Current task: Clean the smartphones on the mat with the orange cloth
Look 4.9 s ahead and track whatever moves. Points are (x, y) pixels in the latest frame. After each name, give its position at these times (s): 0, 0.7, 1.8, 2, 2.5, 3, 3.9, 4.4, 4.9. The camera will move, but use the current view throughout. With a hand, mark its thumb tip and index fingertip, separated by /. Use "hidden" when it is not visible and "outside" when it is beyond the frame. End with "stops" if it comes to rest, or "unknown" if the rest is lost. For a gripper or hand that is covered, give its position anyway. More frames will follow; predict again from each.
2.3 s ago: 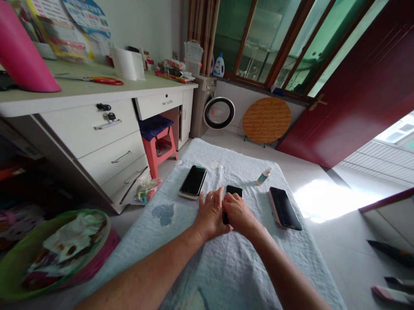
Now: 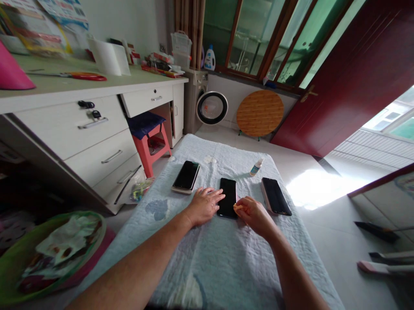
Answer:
orange cloth: (237, 208) (229, 215) (238, 214) (237, 215) (222, 213) (237, 214) (246, 206) (243, 211) (239, 218)
right hand: (238, 208)/(236, 210) (232, 217)/(227, 213) (242, 220)/(235, 213) (240, 219)/(234, 214) (221, 213)/(222, 212) (238, 219)/(234, 213) (241, 206)/(242, 206) (237, 202)/(238, 203) (239, 221)/(235, 219)

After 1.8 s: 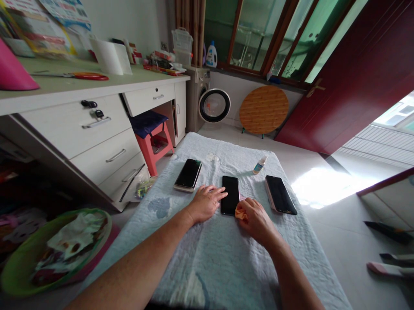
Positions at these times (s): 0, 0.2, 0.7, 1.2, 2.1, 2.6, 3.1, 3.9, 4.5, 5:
orange cloth: (241, 213) (239, 213) (225, 211) (239, 212) (249, 204) (246, 209) (242, 217) (229, 215) (245, 210) (251, 217)
right hand: (245, 219)/(238, 212) (243, 218)/(237, 212) (224, 212)/(224, 210) (241, 217)/(237, 212) (244, 205)/(245, 205) (239, 201)/(241, 202) (242, 220)/(237, 218) (231, 216)/(228, 214) (245, 212)/(244, 212) (243, 206)/(245, 206)

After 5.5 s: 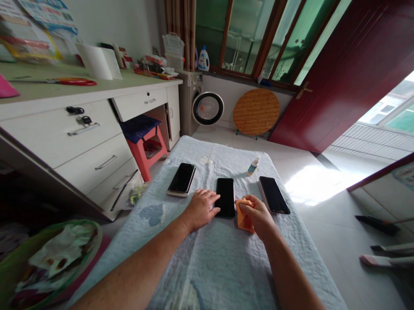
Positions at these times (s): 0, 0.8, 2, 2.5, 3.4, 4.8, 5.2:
orange cloth: (244, 217) (236, 217) (231, 218) (232, 217) (230, 216) (226, 196) (225, 190)
left hand: (221, 210)/(222, 198) (220, 211)/(222, 191) (213, 202)/(214, 187) (208, 197)/(215, 194) (211, 199)/(217, 196) (215, 202)/(219, 196) (214, 203)/(219, 197)
right hand: (239, 204)/(242, 203) (234, 210)/(236, 207) (226, 211)/(228, 209) (228, 211)/(229, 208) (228, 210)/(226, 206) (229, 197)/(223, 197) (226, 192)/(223, 191)

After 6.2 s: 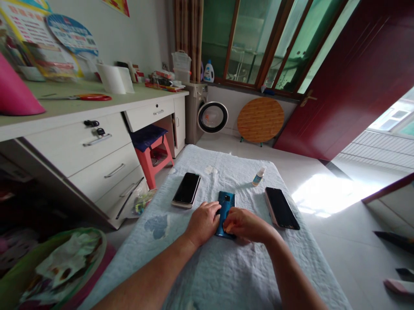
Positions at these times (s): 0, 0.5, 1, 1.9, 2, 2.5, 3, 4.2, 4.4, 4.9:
orange cloth: (229, 227) (233, 200) (244, 223) (237, 206) (238, 206) (249, 232) (253, 246) (230, 200) (231, 200) (227, 194)
left hand: (218, 215)/(223, 207) (218, 215)/(224, 208) (219, 214)/(224, 207) (218, 215)/(224, 207) (218, 215)/(224, 207) (219, 215)/(224, 208) (219, 216)/(224, 207) (226, 224)/(224, 209) stops
right hand: (231, 232)/(226, 233) (234, 201)/(231, 200) (234, 211)/(231, 211) (235, 200)/(233, 199) (236, 199)/(234, 198) (238, 220)/(239, 219) (240, 237)/(240, 234) (233, 202)/(229, 202) (234, 201)/(229, 201) (230, 192)/(226, 193)

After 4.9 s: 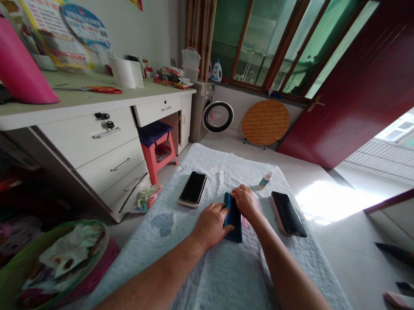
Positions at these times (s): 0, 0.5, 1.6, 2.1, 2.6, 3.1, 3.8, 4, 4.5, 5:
left hand: (233, 228)/(231, 213) (234, 227)/(231, 213) (239, 244)/(230, 214) stops
right hand: (236, 193)/(232, 195) (228, 192)/(224, 193) (229, 193)/(225, 195) (225, 194)/(223, 197) (222, 203)/(222, 206) (225, 194)/(223, 197) (228, 190)/(226, 192) (233, 192)/(229, 194) (236, 202)/(231, 203) (238, 201)/(232, 201)

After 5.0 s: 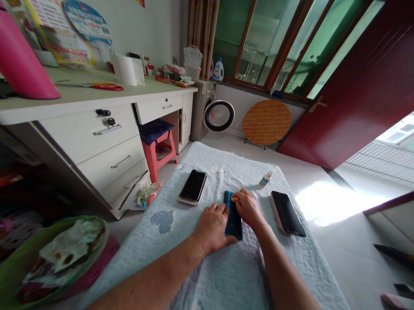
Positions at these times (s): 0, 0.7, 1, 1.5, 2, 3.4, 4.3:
orange cloth: (234, 199) (236, 195) (232, 197) (229, 203) hidden (244, 224) (236, 218)
right hand: (237, 200)/(232, 200) (238, 194)/(233, 195) (233, 196)/(229, 196) (232, 202)/(226, 204) (225, 189)/(224, 192) (244, 223)/(244, 228) (237, 220)/(235, 221)

